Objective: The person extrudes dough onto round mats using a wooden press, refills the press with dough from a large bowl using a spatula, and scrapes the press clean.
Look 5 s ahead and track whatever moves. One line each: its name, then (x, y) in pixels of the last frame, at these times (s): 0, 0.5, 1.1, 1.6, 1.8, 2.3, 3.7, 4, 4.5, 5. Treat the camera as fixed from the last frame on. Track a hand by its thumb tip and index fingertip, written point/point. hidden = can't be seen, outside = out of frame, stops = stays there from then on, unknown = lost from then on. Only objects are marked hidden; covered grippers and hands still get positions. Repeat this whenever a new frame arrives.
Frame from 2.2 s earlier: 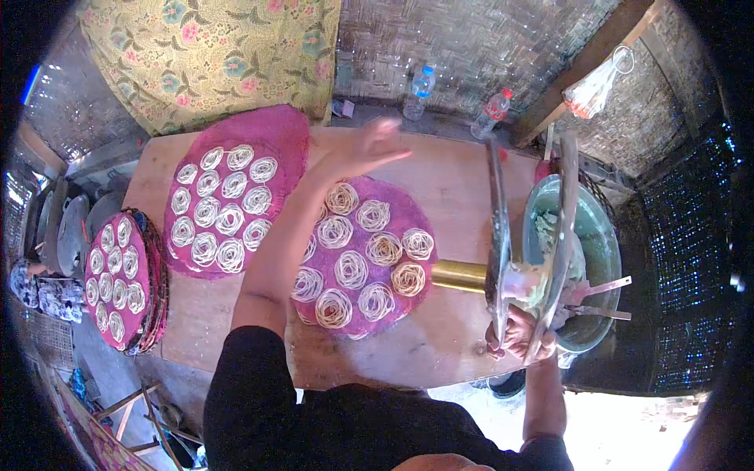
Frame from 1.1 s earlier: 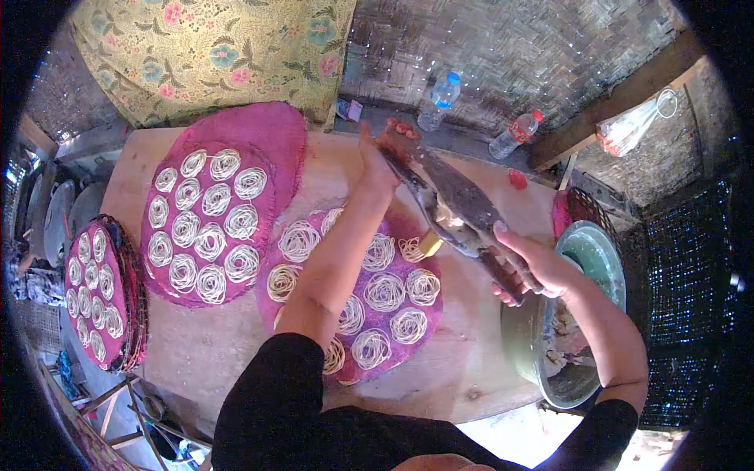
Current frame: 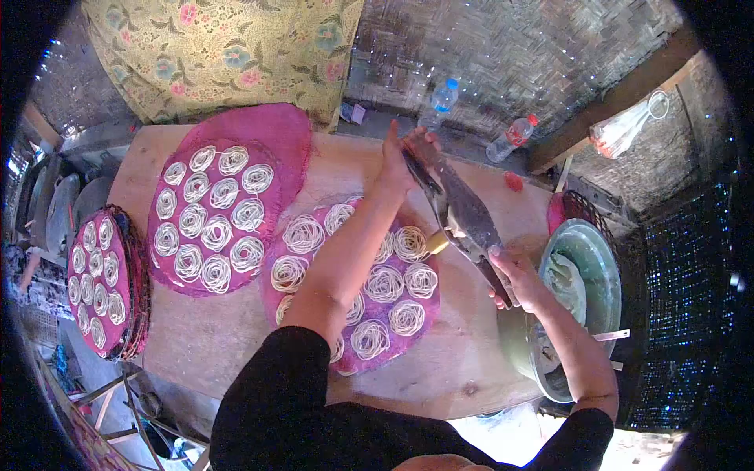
wooden dough press with brass cylinder: (461, 224) (471, 223) (494, 221) (463, 205) (460, 207) stops
pink plastic spatula: (603, 337) (603, 337) (603, 337) (603, 337) (603, 337) (590, 349) (603, 350) (608, 359) (603, 343) (621, 298)
long metal knife: (615, 365) (615, 365) (615, 365) (615, 365) (615, 365) (615, 365) (597, 366) (620, 351) (629, 349) (603, 345)
left hand: (388, 119)/(419, 131) (451, 212)/(442, 235) (400, 251)/(413, 218) (245, 354)/(233, 341) (257, 381)/(248, 370) (282, 394)/(277, 380) (583, 392)/(577, 382) (602, 381)/(599, 378) (607, 381)/(603, 380) (580, 388)/(580, 375)
right hand: (493, 250)/(492, 276) (506, 253)/(500, 280) (524, 276)/(510, 297) (455, 248)/(477, 246) (453, 239)/(479, 237) (606, 350)/(608, 348) (627, 370)/(626, 368) (624, 392)/(634, 383) (618, 384)/(630, 371) (629, 343)/(635, 330)

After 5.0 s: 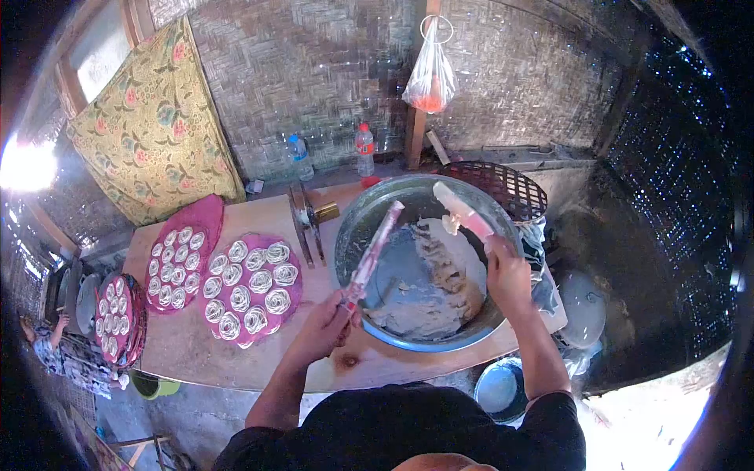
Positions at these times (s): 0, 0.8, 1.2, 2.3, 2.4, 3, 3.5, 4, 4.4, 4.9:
pink plastic spatula: (469, 217) (424, 263) (450, 233) (450, 230) (453, 223) (459, 220) (460, 197) (468, 216) (455, 224) (428, 243)
long metal knife: (371, 257) (416, 235) (415, 254) (406, 257) (406, 259) (414, 263) (421, 254) (402, 236) (396, 256) (293, 293)
left hand: (351, 306)/(361, 296) (388, 267)/(394, 263) (394, 275)/(390, 268) (380, 276)/(403, 291) (380, 277)/(403, 292) (383, 280)/(406, 288) (388, 276)/(410, 282) (370, 264)/(394, 272) (366, 289)/(381, 292) (284, 312)/(293, 314)
right hand: (491, 255)/(486, 236) (472, 283)/(455, 259) (489, 268)/(474, 244) (483, 260)/(475, 238) (485, 258)/(478, 236) (470, 252)/(466, 258) (482, 242)/(478, 214) (490, 264)/(485, 233) (488, 260)/(477, 235) (478, 272)/(471, 260)

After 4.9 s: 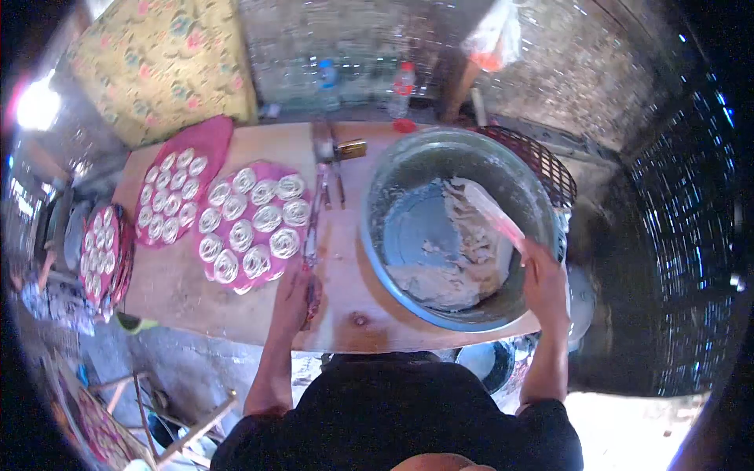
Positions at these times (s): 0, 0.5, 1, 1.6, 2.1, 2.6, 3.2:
pink plastic spatula: (498, 219) (333, 258) (351, 285) stops
long metal knife: (311, 241) (332, 246) (333, 260) hidden hidden (335, 284) hidden
large green plastic basin: (458, 231) (458, 231) (458, 231) (459, 232) (463, 255) (464, 256) (466, 250)
left hand: (301, 266)/(312, 270) (332, 284)/(329, 272) (340, 287)/(320, 257) (383, 264)/(375, 239) (384, 175)/(397, 179) (414, 327)/(392, 305) (380, 250)/(374, 225)
right hand: (529, 258)/(524, 244) (360, 285)/(358, 262) (367, 321)/(357, 314) (536, 278)/(550, 276) (482, 399)/(468, 389) (440, 239)/(443, 240) (447, 273)/(443, 264)

